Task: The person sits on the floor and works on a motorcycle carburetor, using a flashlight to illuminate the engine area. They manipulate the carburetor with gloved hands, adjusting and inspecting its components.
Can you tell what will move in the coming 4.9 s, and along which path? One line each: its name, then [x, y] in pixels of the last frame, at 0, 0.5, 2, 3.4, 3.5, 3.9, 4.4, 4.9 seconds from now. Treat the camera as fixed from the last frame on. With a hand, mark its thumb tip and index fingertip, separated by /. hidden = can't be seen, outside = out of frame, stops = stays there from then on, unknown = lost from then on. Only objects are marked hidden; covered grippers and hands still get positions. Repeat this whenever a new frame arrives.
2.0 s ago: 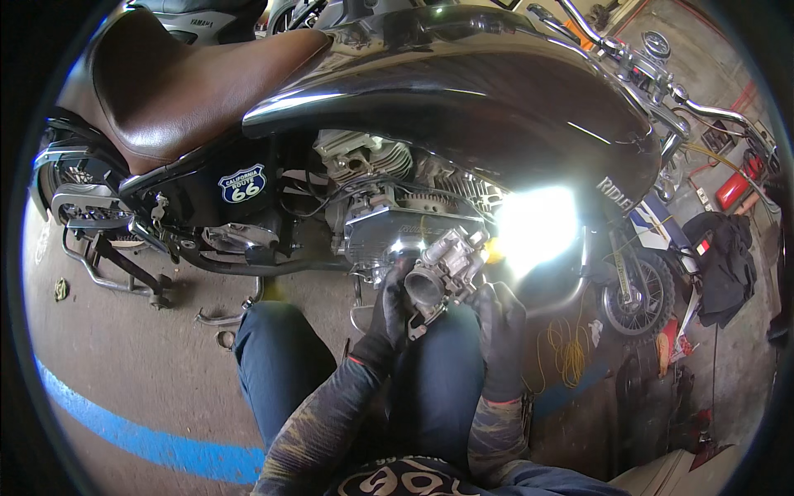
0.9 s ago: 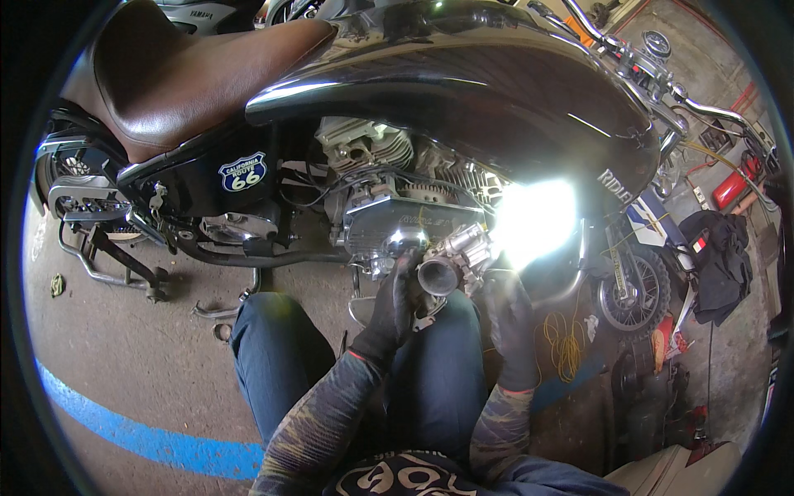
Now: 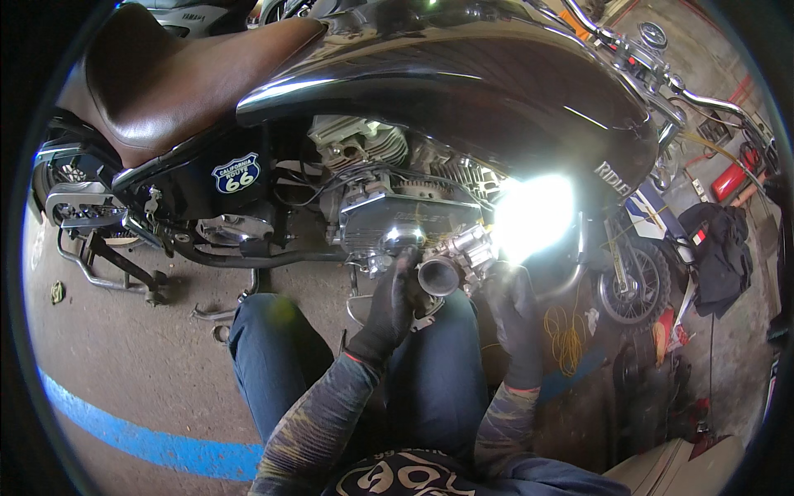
silver metal carburetor: [453, 264] [453, 262] [454, 266] [467, 259] [468, 259] [450, 271] stops
left hand: [406, 257]/[426, 247] [408, 254]/[426, 245] [406, 261]/[424, 248] [433, 275]/[431, 253] [427, 272]/[429, 253] [408, 255]/[433, 255] [429, 271]/[423, 259] [403, 253]/[426, 251]
right hand: [494, 279]/[492, 272] [491, 284]/[487, 277] [487, 286]/[487, 289] [477, 285]/[477, 279] [483, 290]/[482, 281] [484, 304]/[484, 292] [483, 294]/[485, 293] [486, 290]/[482, 286]

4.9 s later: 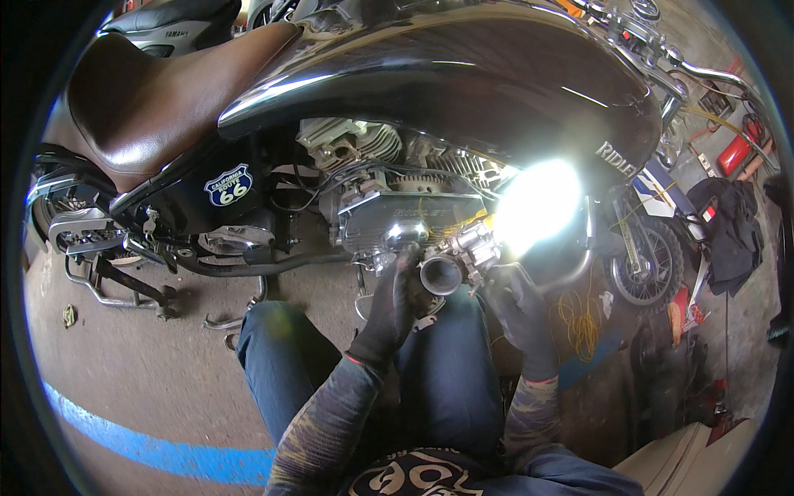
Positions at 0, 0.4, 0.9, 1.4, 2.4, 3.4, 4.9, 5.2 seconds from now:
silver metal carburetor: [455, 263] [458, 262] [457, 262] [456, 265] [464, 273] [377, 274] [359, 285] [364, 284]
left hand: [405, 250]/[429, 247] [409, 253]/[428, 242] [408, 252]/[428, 251] [409, 248]/[431, 251] [434, 290]/[425, 250] [284, 271]/[346, 243] [353, 310]/[331, 282] [339, 303]/[340, 277]
right hand: [492, 284]/[488, 279] [485, 278]/[480, 284] [489, 285]/[489, 284] [487, 294]/[492, 282] [514, 286]/[518, 257] [432, 280]/[387, 273] [411, 311]/[392, 322] [407, 311]/[393, 316]

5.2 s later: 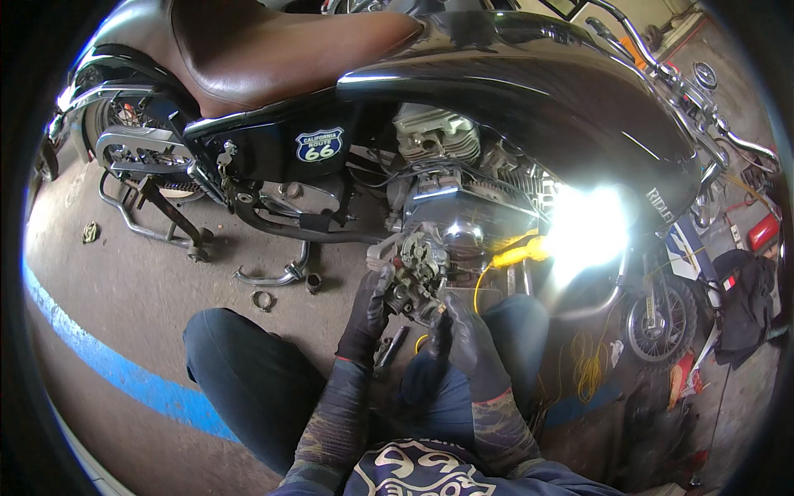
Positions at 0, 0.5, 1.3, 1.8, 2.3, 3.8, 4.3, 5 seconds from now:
silver metal carburetor: [414, 270] [410, 274] [409, 274] [408, 277] [407, 277] [419, 280] [418, 277] [397, 278]
left hand: [387, 282]/[391, 259] [390, 279]/[399, 259] [386, 274]/[400, 259] [393, 281]/[401, 260] [387, 280]/[397, 260] [397, 273]/[408, 266] [398, 285]/[402, 272] [373, 284]/[382, 263]

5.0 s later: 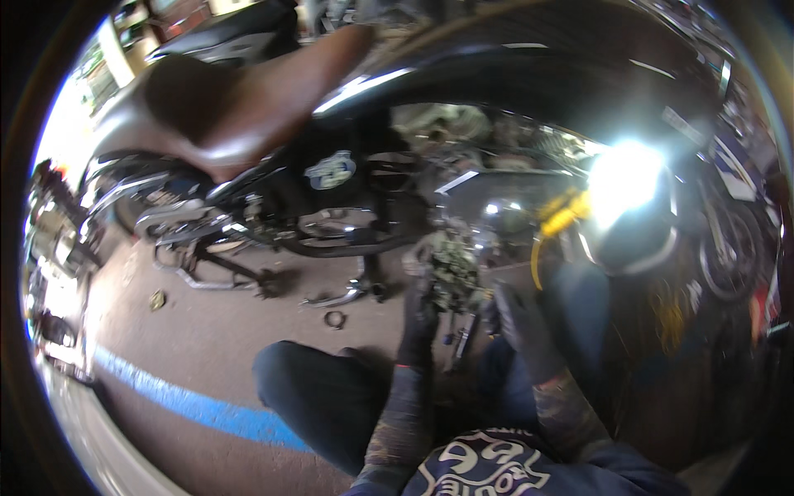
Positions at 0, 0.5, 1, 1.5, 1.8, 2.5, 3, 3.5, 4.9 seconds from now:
silver metal carburetor: [448, 272] [445, 273] [443, 273] [444, 274] [443, 273] [470, 269] [477, 271] [487, 280] [504, 278]
left hand: [427, 282]/[431, 260] [412, 278]/[426, 255] [412, 273]/[431, 252] [416, 277]/[430, 251] [412, 272]/[435, 251] [452, 276]/[450, 248] [453, 271]/[453, 248] [463, 268]/[480, 256] [493, 282]/[487, 254]
right hand: [492, 293]/[486, 296] [483, 296]/[480, 296] [479, 295]/[479, 291] [483, 293]/[489, 289] [480, 294]/[481, 297] [516, 272]/[500, 288] [519, 271]/[516, 261] [519, 229]/[512, 218] [524, 231]/[517, 223]

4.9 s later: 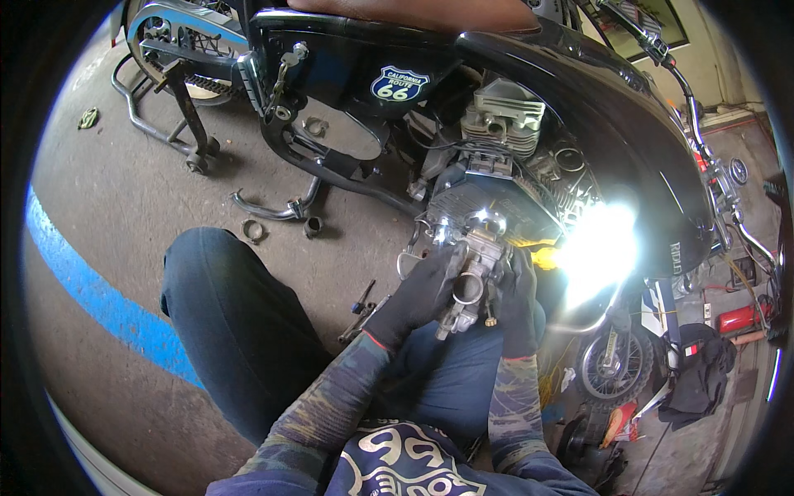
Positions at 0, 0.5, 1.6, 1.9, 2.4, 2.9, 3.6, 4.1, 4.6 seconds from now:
silver metal carburetor: [473, 279] [456, 279] [456, 295] [468, 290] [476, 288] [492, 299] [493, 293] stops
left hand: [468, 278]/[471, 250] [450, 260]/[466, 257] [455, 264]/[474, 256] [465, 262]/[480, 256] [474, 287]/[491, 255] [483, 309]/[502, 262] [484, 267]/[491, 252] [468, 253]/[481, 262] [480, 266]/[482, 256]
right hand: [510, 250]/[505, 240] [483, 268]/[510, 225] [515, 299]/[504, 267] [495, 294]/[514, 252] [499, 281]/[524, 247] [492, 289]/[534, 262] [502, 273]/[522, 255] [508, 271]/[518, 252] [505, 269]/[513, 250]

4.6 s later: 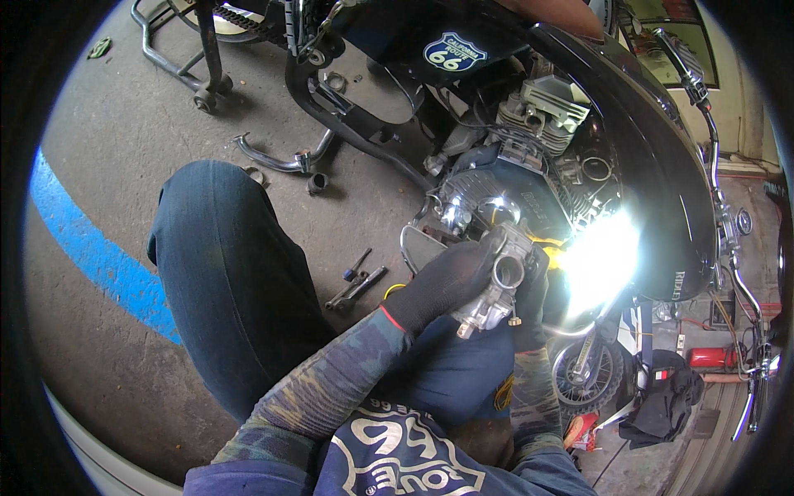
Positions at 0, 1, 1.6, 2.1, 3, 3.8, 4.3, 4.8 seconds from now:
silver metal carburetor: [501, 279] [429, 241] [441, 232] [481, 245] [480, 226] [456, 232] [435, 230] [436, 232]
left hand: [499, 253]/[498, 243] [406, 199]/[434, 201] [400, 215]/[415, 202] [459, 212]/[465, 184] [456, 192]/[460, 155] [453, 213]/[457, 192] [408, 212]/[419, 184] [414, 222]/[426, 201]
right hand: [512, 260]/[522, 243] [539, 286]/[543, 233] [447, 292]/[456, 244] [466, 298]/[510, 270] [481, 282]/[518, 254] [442, 280]/[487, 254] [431, 279]/[479, 249] [436, 281]/[481, 250]

